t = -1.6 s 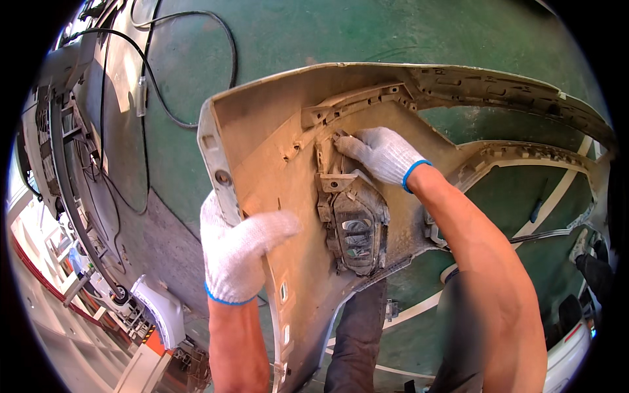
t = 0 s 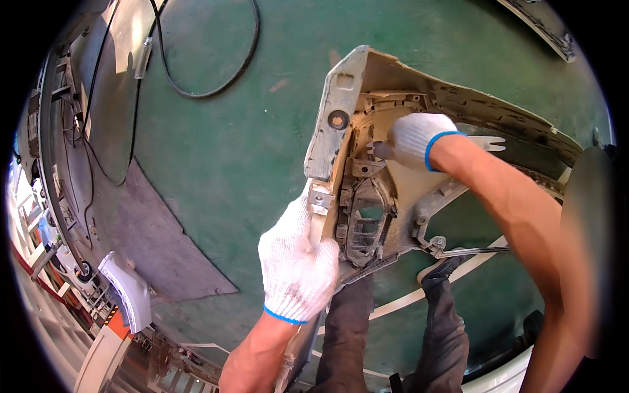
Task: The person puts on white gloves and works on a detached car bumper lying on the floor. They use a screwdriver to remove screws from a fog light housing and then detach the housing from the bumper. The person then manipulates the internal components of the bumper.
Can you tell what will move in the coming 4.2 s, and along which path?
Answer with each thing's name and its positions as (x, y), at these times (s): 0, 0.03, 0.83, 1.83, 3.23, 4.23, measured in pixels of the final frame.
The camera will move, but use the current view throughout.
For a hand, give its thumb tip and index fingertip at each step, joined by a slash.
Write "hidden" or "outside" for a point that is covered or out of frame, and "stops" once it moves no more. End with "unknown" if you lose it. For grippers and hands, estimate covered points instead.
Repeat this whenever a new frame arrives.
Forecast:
dusty car bumper: (425, 185) (425, 184) (421, 198) (423, 186) (445, 185) (459, 183)
forked metal pry tool: (437, 145) (436, 148) (426, 153) (407, 206) (387, 208) (429, 176)
left hand: (318, 237)/(318, 194) (318, 237)/(319, 193) (326, 225)/(313, 178) (335, 229)/(321, 197) (342, 228)/(326, 232) (328, 227)/(314, 231)
right hand: (381, 148)/(405, 151) (381, 148)/(404, 151) (392, 146)/(403, 147) (380, 190)/(400, 198) (366, 190)/(371, 196) (381, 147)/(394, 153)

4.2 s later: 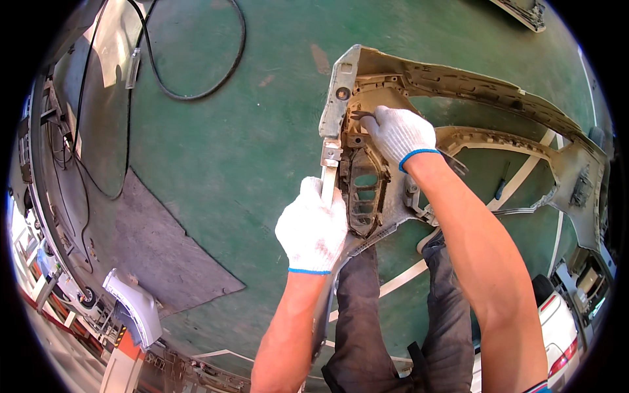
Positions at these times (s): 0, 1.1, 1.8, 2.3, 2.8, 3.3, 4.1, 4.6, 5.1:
dusty car bumper: (437, 136) (436, 135) (441, 132) (436, 131) (435, 133) (442, 132) (437, 132) (439, 135) (437, 149)
forked metal pry tool: (413, 140) hidden (406, 134) (418, 130) (415, 132) (401, 127) (414, 120) (403, 128) (404, 177)
left hand: (334, 189)/(321, 195) (338, 195)/(328, 200) (334, 188)/(324, 195) (336, 184)/(327, 193) (344, 184)/(335, 191) (331, 187)/(320, 194) (338, 187)/(332, 193) (333, 183)/(322, 189) (328, 188)/(312, 199)
right hand: (368, 119)/(380, 125) (373, 124)/(379, 129) (362, 116)/(378, 118) (367, 117)/(376, 119) (360, 116)/(372, 120) (364, 115)/(378, 120) (365, 116)/(368, 118) (361, 116)/(364, 121) (381, 157)/(389, 160)

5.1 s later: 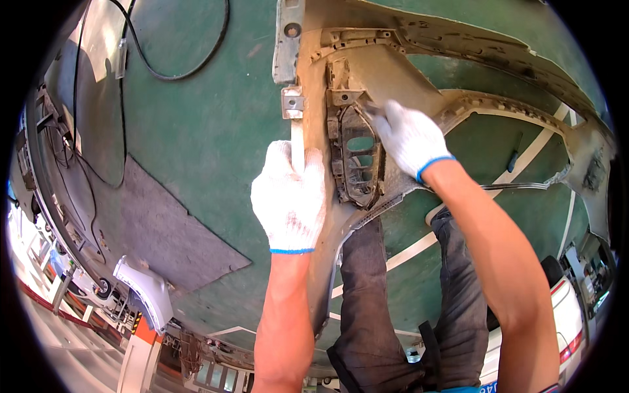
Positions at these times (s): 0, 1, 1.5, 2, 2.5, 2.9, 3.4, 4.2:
dusty car bumper: (439, 104) (423, 106) (426, 105) (429, 102) (432, 103) (431, 105) (431, 105) (416, 102)
forked metal pry tool: (405, 140) (378, 218) (365, 210) (352, 218) (366, 200) hidden hidden (380, 180)
left hand: (312, 152)/(295, 165) (318, 152)/(305, 158) (316, 153)/(304, 159) (322, 152)/(309, 158) (321, 150)/(310, 158) (319, 150)/(308, 157) (313, 148)/(301, 156) (317, 149)/(306, 156)
right hand: (377, 117)/(388, 122) (341, 184)/(352, 187) (338, 168)/(341, 187) (330, 164)/(327, 183) (332, 165)/(340, 176) (332, 169)/(342, 175) (332, 171)/(344, 175) (357, 163)/(367, 165)

